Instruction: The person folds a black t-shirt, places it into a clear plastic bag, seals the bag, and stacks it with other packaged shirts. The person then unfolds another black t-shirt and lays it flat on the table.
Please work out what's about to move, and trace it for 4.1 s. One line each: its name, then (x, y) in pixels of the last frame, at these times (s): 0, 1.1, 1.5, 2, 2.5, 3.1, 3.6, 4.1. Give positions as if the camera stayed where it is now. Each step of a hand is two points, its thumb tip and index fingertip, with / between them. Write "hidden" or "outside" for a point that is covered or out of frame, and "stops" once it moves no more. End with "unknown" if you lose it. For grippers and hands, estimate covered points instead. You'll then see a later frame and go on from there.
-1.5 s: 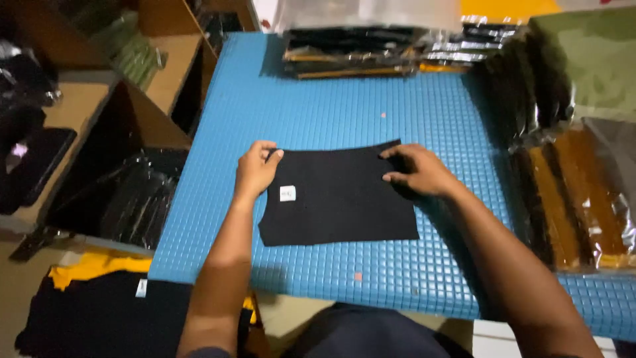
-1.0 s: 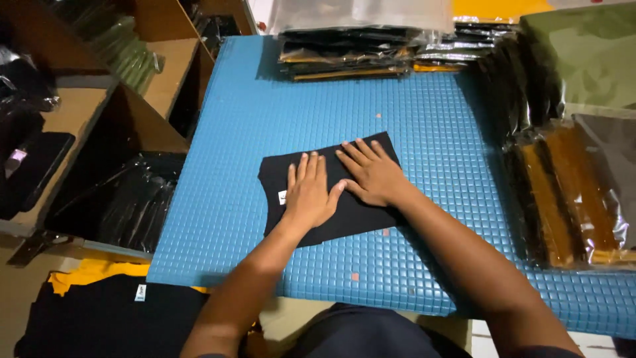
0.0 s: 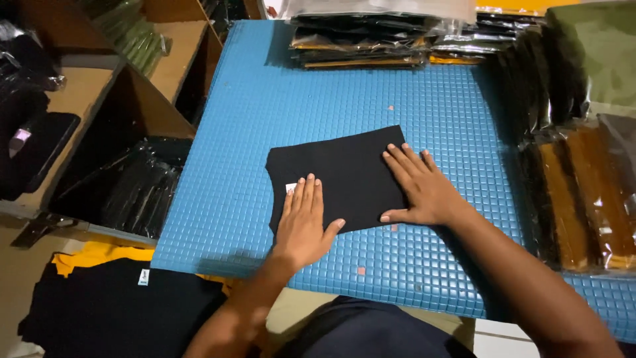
left hand: (341, 220)/(317, 185) (341, 161)/(347, 131) (338, 152)/(317, 126) (343, 201)/(346, 167) (334, 232)/(323, 191) (353, 166)/(350, 136) (338, 160)/(327, 132) (328, 140)/(321, 112)
right hand: (380, 224)/(384, 154) (344, 168)/(347, 136) (382, 154)/(405, 128) (345, 196)/(348, 161) (386, 242)/(393, 184) (354, 166)/(355, 137) (351, 159)/(363, 124) (357, 72)/(359, 65)

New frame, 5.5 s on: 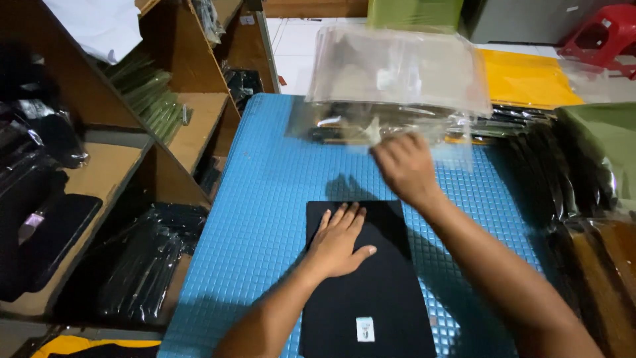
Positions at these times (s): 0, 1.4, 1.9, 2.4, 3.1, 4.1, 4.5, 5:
clear plastic bag: (380, 129) (311, 172) (319, 177) (333, 174) (288, 219) (310, 225) (338, 221) (358, 223)
left hand: (374, 249)/(363, 210) (318, 201)/(326, 206) (324, 196)/(326, 207) (339, 258)/(339, 271) (348, 218)/(358, 212) (380, 254)/(390, 240) (407, 277)/(413, 269) (344, 216)/(347, 217)
right hand: (374, 150)/(373, 150) (358, 213)/(359, 215) (358, 208)/(361, 213) (370, 205)/(364, 204) (341, 254)/(340, 255) (339, 244)/(336, 244) (345, 240)/(326, 220) (336, 245)/(340, 213)

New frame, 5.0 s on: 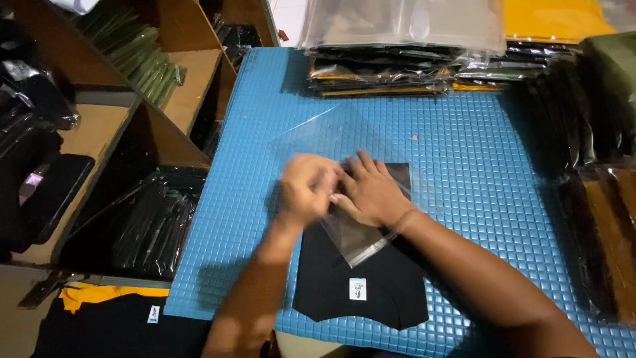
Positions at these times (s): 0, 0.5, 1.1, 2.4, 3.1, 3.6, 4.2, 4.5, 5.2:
clear plastic bag: (353, 179) (367, 180) (380, 190) (397, 196) (395, 198) (394, 200) (393, 201) (394, 202) (391, 209)
left hand: (334, 171)/(339, 172) (310, 171)/(312, 181) (329, 182)/(334, 193) (286, 154)/(293, 148) (284, 147)/(290, 140) (286, 148)/(292, 145) (283, 148)/(291, 145) (283, 149)/(284, 155) (283, 154)/(282, 160)
right hand: (332, 202)/(337, 170) (330, 204)/(326, 167) (334, 188)/(327, 164) (332, 174)/(306, 157) (317, 177)/(298, 151) (314, 164)/(297, 155) (313, 178)/(287, 153) (316, 178)/(295, 151) (340, 178)/(339, 127)

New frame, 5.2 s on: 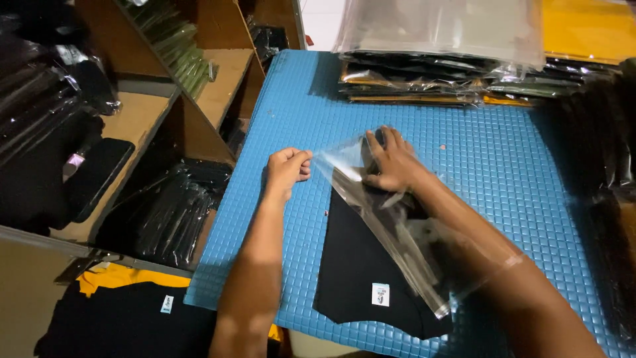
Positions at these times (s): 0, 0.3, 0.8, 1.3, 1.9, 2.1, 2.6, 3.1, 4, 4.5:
clear plastic bag: (415, 217) (413, 214) (413, 212) (415, 210) (416, 208) (416, 208) (372, 179) (366, 180) (348, 172) (372, 178)
left hand: (310, 154)/(309, 160) (308, 154)/(308, 160) (302, 156)/(303, 160) (303, 163)/(304, 157) (303, 160)/(303, 156) (302, 159)/(305, 156) (272, 148)/(275, 147) (390, 204)/(386, 173) (353, 192)/(357, 188) (380, 203)/(392, 202)
right hand: (365, 182)/(367, 132) (363, 185)/(339, 154) (361, 195)/(314, 162) (361, 190)/(315, 165) (357, 187)/(315, 159) (355, 183)/(320, 161) (368, 196)/(341, 163) (362, 229)/(355, 196) (358, 250)/(354, 206) (377, 221)/(379, 182)

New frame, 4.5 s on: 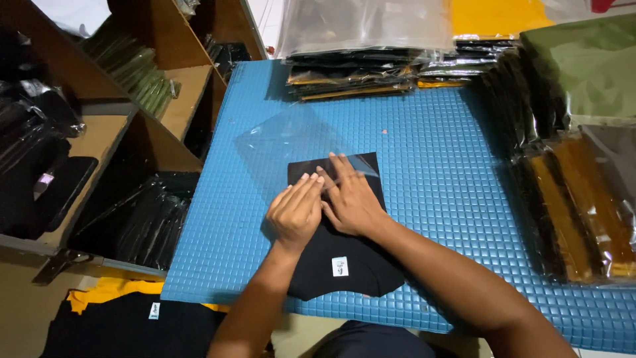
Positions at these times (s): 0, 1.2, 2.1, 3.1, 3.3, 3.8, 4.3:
folded black t-shirt: (339, 227) (335, 228) (404, 212) (401, 209) (404, 210) (399, 218) (397, 220)
clear plastic bag: (301, 161) (279, 145) (284, 175) stops
left hand: (315, 183)/(324, 181) (272, 175)/(274, 173) (320, 204)/(315, 203) (376, 192)/(337, 165) (384, 198)/(360, 165) (381, 205)/(345, 156) (367, 204)/(345, 161)
right hand: (322, 203)/(318, 167) (367, 211)/(367, 182) (425, 196)/(422, 151) (422, 202)/(408, 167) (422, 202)/(408, 165) (399, 203)/(375, 166) (375, 195)/(379, 164)

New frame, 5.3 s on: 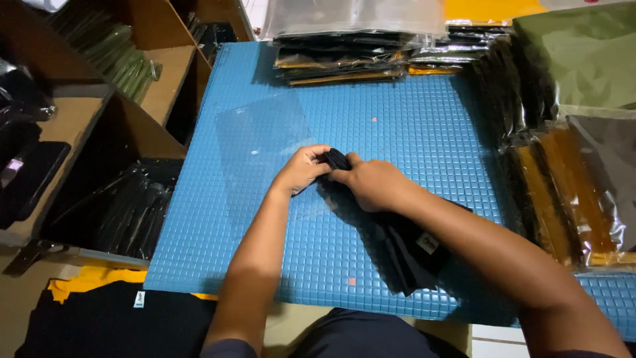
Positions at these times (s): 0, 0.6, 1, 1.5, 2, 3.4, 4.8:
folded black t-shirt: (396, 224) (392, 217) (373, 197) (375, 192) (376, 191) (379, 195) (333, 235)
clear plastic bag: (268, 159) (271, 160) (275, 157) (271, 150) (270, 149) (269, 148) (264, 145)
left hand: (337, 170)/(340, 153) (300, 213)/(294, 171) (297, 214)/(295, 198) (287, 180)/(290, 175) (288, 205)/(294, 184) (282, 185)/(292, 184) (278, 180)/(294, 164)
right hand: (359, 193)/(333, 177) (376, 192)/(344, 166) (369, 172)/(342, 139) (373, 159)/(353, 134) (374, 164)/(354, 136) (364, 178)/(341, 135) (308, 203)/(296, 167)

